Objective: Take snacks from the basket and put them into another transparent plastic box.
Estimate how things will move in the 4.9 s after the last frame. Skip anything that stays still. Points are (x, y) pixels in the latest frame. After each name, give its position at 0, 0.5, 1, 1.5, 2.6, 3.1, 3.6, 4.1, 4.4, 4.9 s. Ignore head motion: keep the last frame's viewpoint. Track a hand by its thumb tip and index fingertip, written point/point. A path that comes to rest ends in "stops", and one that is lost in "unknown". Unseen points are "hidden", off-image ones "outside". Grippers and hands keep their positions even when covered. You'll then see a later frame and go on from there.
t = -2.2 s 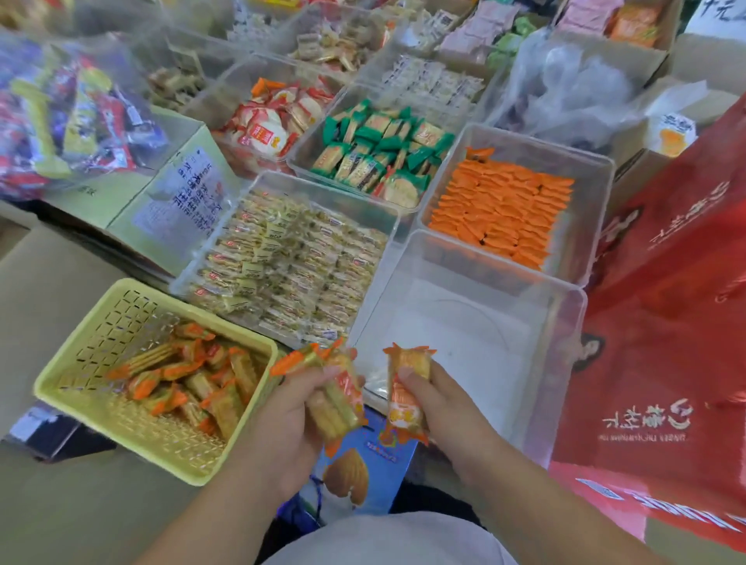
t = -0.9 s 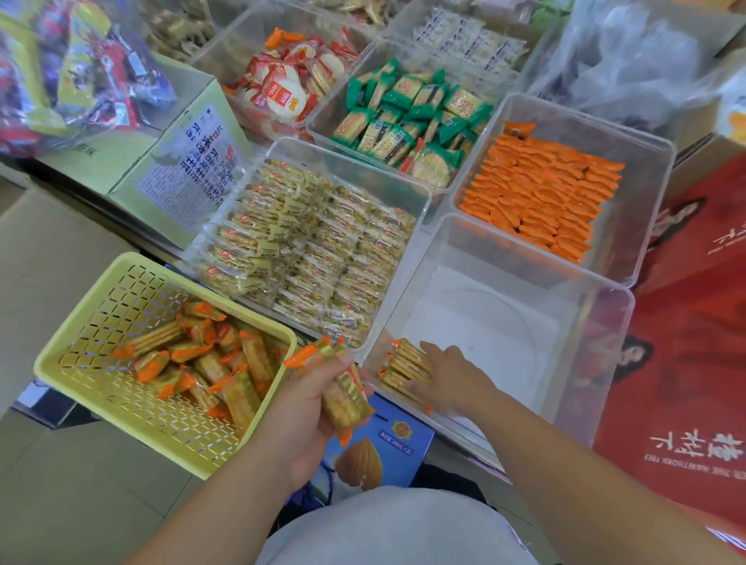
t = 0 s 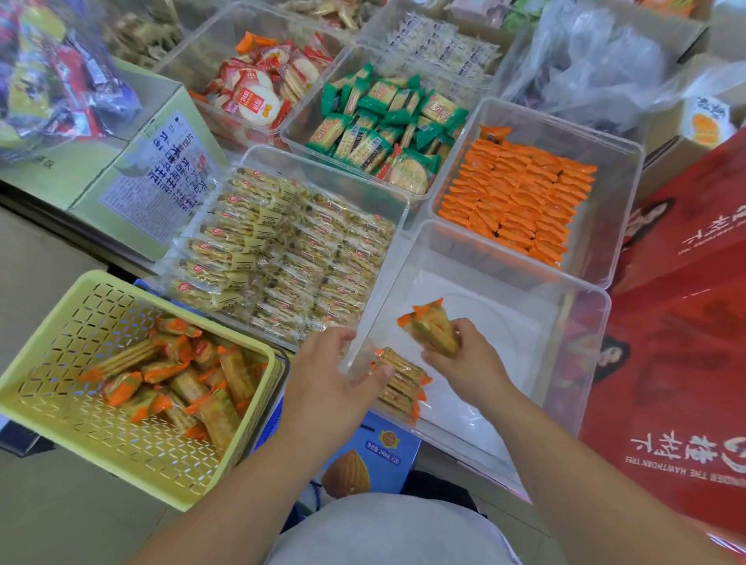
bunch of orange-ended biscuit packets: (430, 328) (407, 348) (406, 347) (410, 346) stops
bunch of orange-ended biscuit packets: hidden hidden hidden hidden (248, 377) (215, 364) (257, 399) (357, 384) (383, 383) (403, 380)
bunch of orange-ended biscuit packets: hidden hidden hidden hidden (171, 364) (135, 359) (96, 363) (276, 387) (328, 393) (362, 373)
left hand: (389, 362)/(359, 330) (375, 397)/(345, 342) (365, 399)/(342, 344) (174, 376)/(160, 332) (147, 402)/(169, 358) (126, 385)/(115, 368) (86, 355)/(107, 358) (301, 380)/(287, 384) (341, 400)/(343, 398) (382, 388)/(410, 368)
right hand: (421, 351)/(439, 337) (423, 351)/(418, 331) (421, 361)/(416, 331) (388, 382)/(411, 353) (191, 430)/(256, 362) (150, 396)/(188, 376) (227, 356)/(192, 378) (367, 361)/(331, 377) (411, 362)/(361, 371) (428, 358)/(379, 356)

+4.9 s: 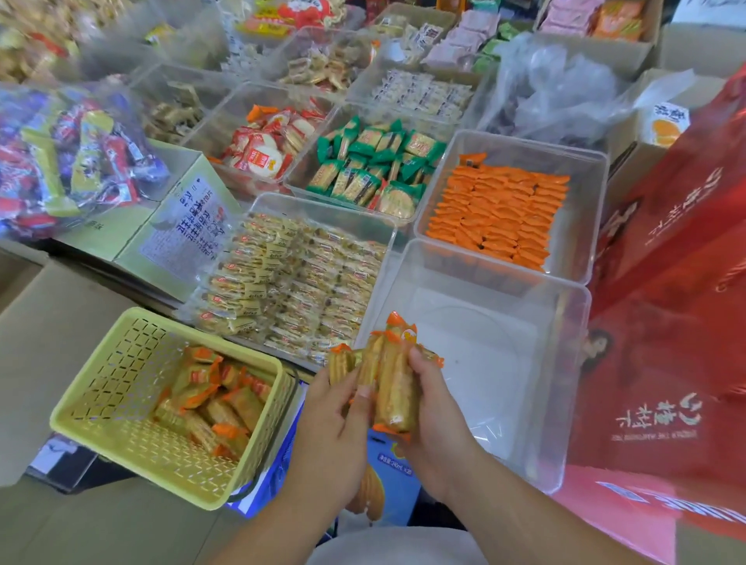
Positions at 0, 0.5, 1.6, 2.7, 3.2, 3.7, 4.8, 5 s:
bunch of orange-ended biscuit packets: (395, 379) (401, 370) (423, 304) (412, 321) (419, 323) stops
bunch of orange-ended biscuit packets: (350, 367) (352, 359) (342, 360) (342, 341) (444, 300) (447, 308) (430, 300) (430, 300)
left hand: (369, 380)/(391, 359) (386, 387)/(360, 331) (356, 358)/(352, 349) (359, 339)/(354, 332) (431, 312)/(440, 286) (435, 295)/(449, 287) (355, 328)/(349, 327) (230, 372)/(223, 369)
right hand: (405, 349)/(366, 353) (404, 346)/(376, 343) (414, 323)/(440, 301) (421, 327)/(426, 309) (432, 335)/(433, 331) (432, 336)/(437, 325) (384, 328)/(386, 315) (288, 353)/(291, 345)

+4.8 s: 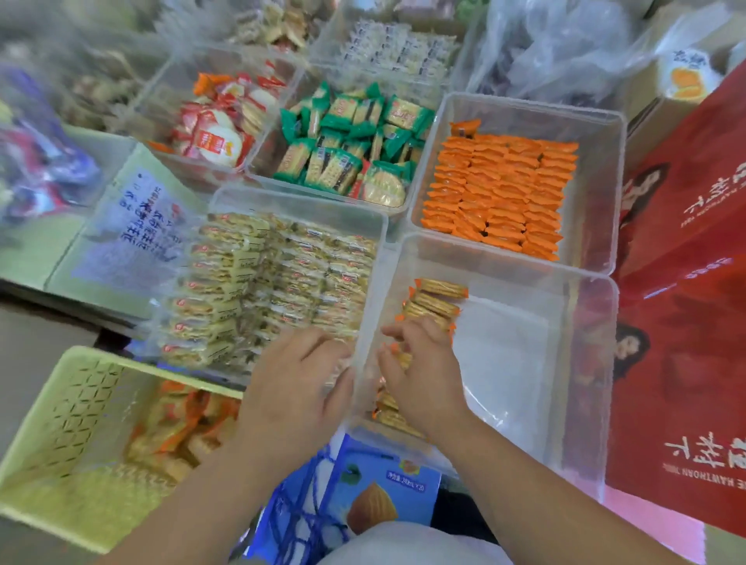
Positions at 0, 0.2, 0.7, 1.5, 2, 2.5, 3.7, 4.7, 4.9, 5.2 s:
orange-ended biscuit packets: hidden hidden hidden (238, 488) (231, 493) (146, 427) (430, 282) stops
bunch of orange-ended biscuit packets: hidden hidden hidden (207, 450) (174, 467) (20, 502) (351, 339) stops
left hand: (348, 362)/(340, 357) (197, 431)/(188, 426) (196, 467)/(168, 412) (203, 496)/(187, 470) (167, 505)/(155, 476) (32, 503)/(71, 466) (363, 342)/(365, 333) stops
right hand: (381, 347)/(381, 331) (266, 402)/(271, 386) (210, 488)/(224, 456) (233, 511)/(220, 421) (238, 481)/(248, 456) (158, 443)/(205, 426) (458, 294)/(453, 294) (437, 277)/(458, 292) (439, 280)/(463, 292) (402, 308)/(422, 277)

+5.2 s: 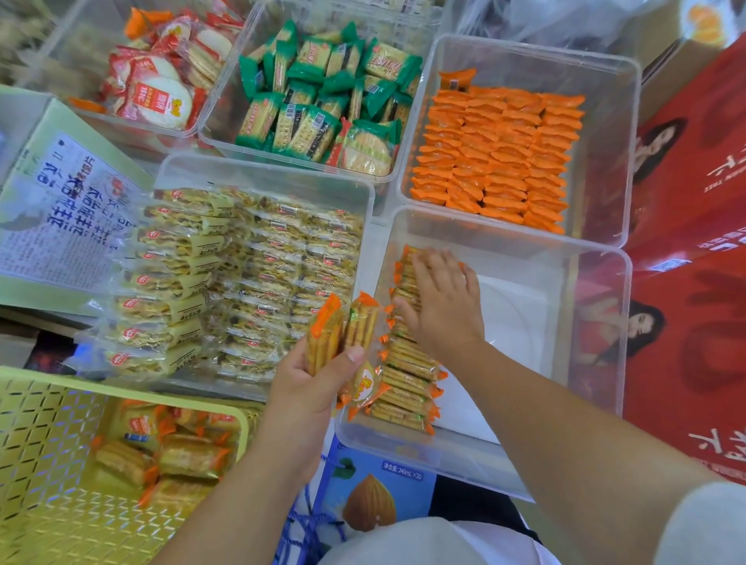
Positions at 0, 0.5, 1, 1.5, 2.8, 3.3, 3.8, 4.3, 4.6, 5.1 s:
bunch of orange-ended biscuit packets: (344, 344) (345, 346) (338, 347) (339, 348) (366, 391) (384, 418) (345, 426) (427, 439) (450, 433) (471, 416)
left hand: (359, 349)/(357, 328) (362, 350)/(357, 325) (353, 357)/(355, 333) (356, 355)/(357, 335) (374, 399)/(390, 383) (395, 427)/(420, 388) (352, 430)/(374, 405) (400, 404)/(429, 396) (439, 424)/(403, 418) (410, 433)/(348, 348)
right hand: (398, 293)/(418, 256) (386, 307)/(405, 262) (457, 310)/(470, 317) (444, 328)/(451, 339) (410, 373)/(382, 360) (418, 440)/(400, 407) (469, 412)/(423, 381) (455, 396)/(396, 398) (480, 379)/(418, 384) (462, 426)/(479, 366)

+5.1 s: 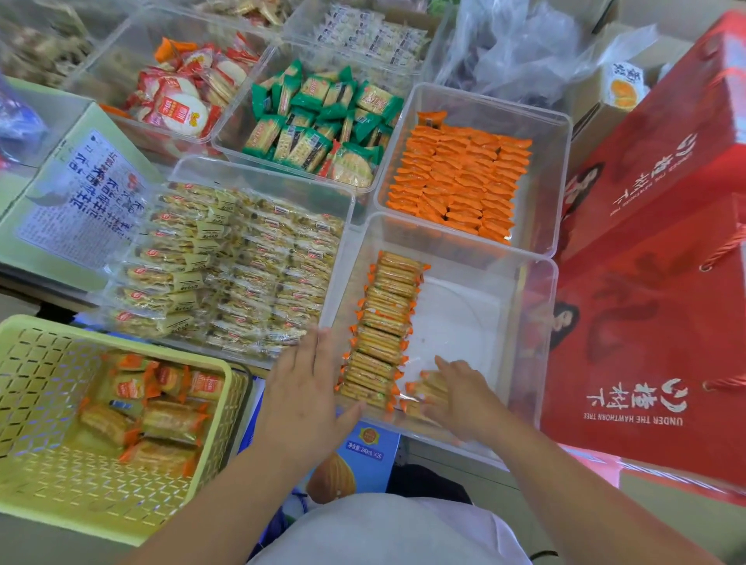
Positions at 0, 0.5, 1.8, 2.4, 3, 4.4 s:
bunch of orange-ended biscuit packets: (169, 433) (169, 433) (169, 433) (159, 429) (103, 418) (340, 410)
left hand: (368, 392)/(322, 318) (368, 395)/(320, 322) (127, 418)/(124, 358) (133, 414)/(152, 370) (36, 430)/(14, 404) (356, 370)/(278, 327)
right hand: (418, 404)/(437, 355) (424, 400)/(431, 363) (196, 444)/(214, 408) (159, 444)/(184, 433) (152, 461)/(186, 421) (351, 387)/(319, 388)

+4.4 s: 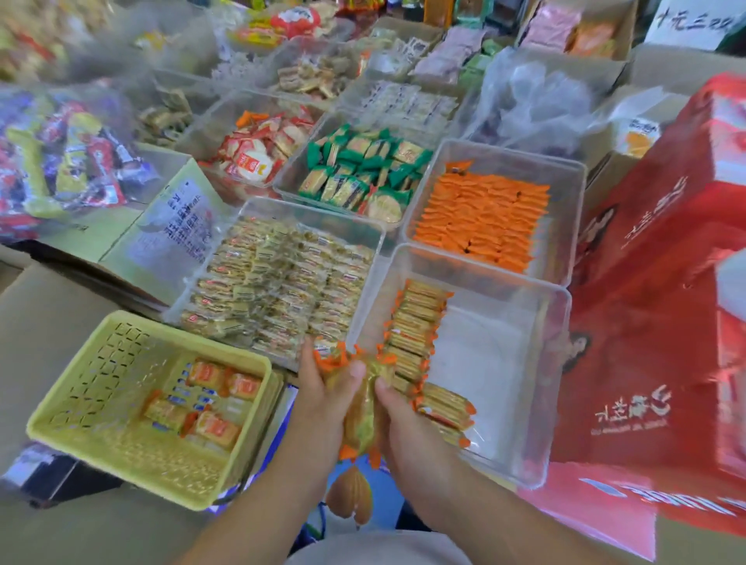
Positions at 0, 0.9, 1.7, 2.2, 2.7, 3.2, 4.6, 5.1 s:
bunch of orange-ended biscuit packets: (359, 398) (420, 355) (452, 358) (447, 365) (447, 359) (445, 356) (396, 355) (396, 355)
orange biscuit packet with red label: (207, 375) (207, 375) (207, 375) (207, 375) (207, 375) (207, 375) (191, 404) (188, 411)
orange biscuit packet with red label: (244, 387) (244, 387) (244, 387) (244, 387) (244, 387) (244, 387) (227, 386) (233, 394)
left hand: (372, 353)/(313, 326) (405, 320)/(363, 300) (382, 382)/(336, 334) (382, 383)/(339, 335) (383, 383)/(340, 335) (376, 386)/(344, 335) (173, 403)/(197, 379) (163, 436)/(183, 411)
right hand: (369, 379)/(343, 378) (408, 342)/(416, 319) (430, 375)/(471, 334) (449, 360)/(457, 337) (448, 360)/(472, 339) (427, 367)/(474, 339) (211, 418)/(242, 381) (226, 417)/(248, 389)

